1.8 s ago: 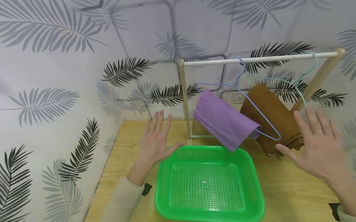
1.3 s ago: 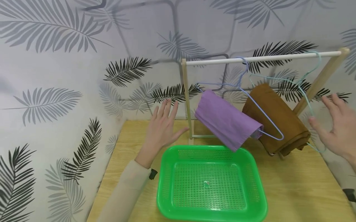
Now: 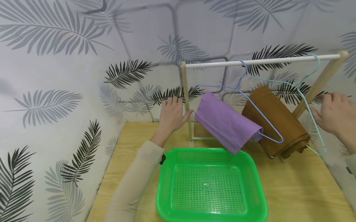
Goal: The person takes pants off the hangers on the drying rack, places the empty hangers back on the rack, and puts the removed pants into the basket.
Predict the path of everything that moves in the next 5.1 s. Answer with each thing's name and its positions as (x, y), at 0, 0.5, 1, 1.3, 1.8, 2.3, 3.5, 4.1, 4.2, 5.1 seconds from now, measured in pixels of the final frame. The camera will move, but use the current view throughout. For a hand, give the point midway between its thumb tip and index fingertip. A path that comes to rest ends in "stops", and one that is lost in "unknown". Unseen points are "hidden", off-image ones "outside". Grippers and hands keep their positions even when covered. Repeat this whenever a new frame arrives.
wooden drying rack with white rail: (259, 62) (259, 62) (258, 62) (258, 62) (258, 62) (254, 62) (242, 64) (237, 64) stops
purple folded pants: (226, 123) (226, 123) (226, 123) (226, 123) (225, 123) (222, 123) (213, 123) (211, 122) stops
blue wire hanger: (241, 93) (241, 93) (241, 93) (241, 93) (240, 92) (234, 92) (223, 94) (220, 93) stops
left hand: (187, 106) (187, 106) (186, 105) (186, 105) (186, 106) (183, 107) (175, 109) (172, 109) stops
right hand: (310, 103) (305, 103) (304, 104) (303, 105) (303, 104) (300, 105) (289, 107) (286, 107) (286, 106) (295, 103)

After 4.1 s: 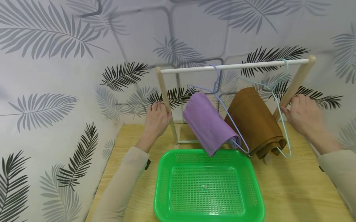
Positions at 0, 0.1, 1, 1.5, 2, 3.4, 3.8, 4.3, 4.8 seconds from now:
right hand: (281, 108) (281, 107) (290, 104) (286, 107) (271, 115) (226, 125) (228, 126) (233, 124) (236, 123)

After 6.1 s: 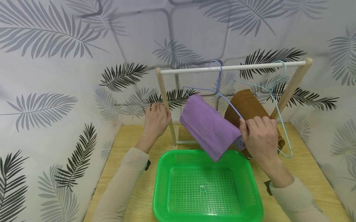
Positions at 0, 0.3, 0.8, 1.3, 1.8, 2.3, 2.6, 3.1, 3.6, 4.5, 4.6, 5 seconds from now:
purple folded pants: (209, 126) (212, 127) (216, 124) (216, 128) (217, 132) (217, 134) (217, 134) stops
blue wire hanger: (219, 94) (221, 93) (228, 91) (230, 96) (231, 102) (233, 106) (233, 106) (234, 107) stops
left hand: (168, 112) (168, 112) (168, 112) (168, 112) (168, 112) (168, 112) (169, 113) (168, 119) (176, 121) (182, 124) (183, 124) (185, 127)
right hand: (241, 122) (243, 122) (248, 123) (252, 127) (251, 133) (251, 138) (251, 140) (252, 141) (252, 143) (250, 145) stops

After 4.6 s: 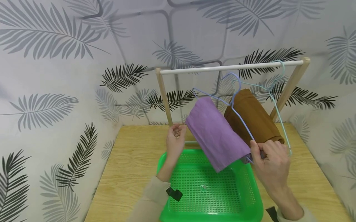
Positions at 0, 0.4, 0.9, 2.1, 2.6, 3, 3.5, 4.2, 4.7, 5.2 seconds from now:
purple folded pants: (215, 134) (214, 135) (213, 134) (211, 133) (212, 133) (212, 134) (210, 135) (210, 136) (208, 136) (206, 133)
left hand: (183, 124) (185, 127) (191, 128) (195, 125) (197, 126) (198, 126) (197, 126) (195, 122) (194, 119) (194, 115)
right hand: (249, 144) (248, 145) (247, 146) (246, 148) (245, 148) (246, 147) (246, 146) (247, 145) (248, 151) (248, 152)

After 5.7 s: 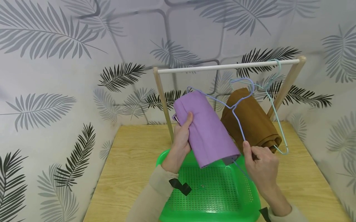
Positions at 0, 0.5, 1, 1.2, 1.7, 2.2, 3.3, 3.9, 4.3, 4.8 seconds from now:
purple folded pants: (204, 129) (204, 129) (204, 128) (204, 129) (203, 127) (204, 129) (204, 138) (204, 142) (198, 146) (194, 152)
blue wire hanger: (233, 111) (232, 113) (232, 115) (231, 116) (230, 119) (235, 117) (236, 112) (236, 112) (236, 112) (239, 110)
left hand: (191, 112) (191, 111) (191, 111) (191, 111) (189, 111) (188, 113) (187, 119) (184, 121) (185, 125) (184, 129)
right hand: (244, 151) (243, 153) (241, 153) (241, 153) (241, 153) (245, 151) (247, 146) (248, 147) stops

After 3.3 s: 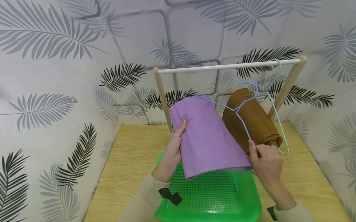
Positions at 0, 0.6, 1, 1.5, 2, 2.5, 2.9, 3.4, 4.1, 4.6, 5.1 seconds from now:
purple folded pants: (205, 138) (204, 142) (198, 146) (194, 152) (198, 161) (205, 168) (209, 173) (208, 175) (206, 178) (202, 177) (200, 177)
blue wire hanger: (236, 112) (237, 112) (236, 112) (239, 110) (244, 109) (248, 109) (247, 110) (245, 111) stops
left hand: (187, 119) (185, 121) (185, 125) (185, 129) (190, 136) (196, 142) (200, 147) (200, 151) (199, 156) (194, 157) (189, 157)
right hand: (247, 146) (249, 148) (249, 148) (251, 147) (256, 147) (260, 148) (259, 149) (259, 150) stops

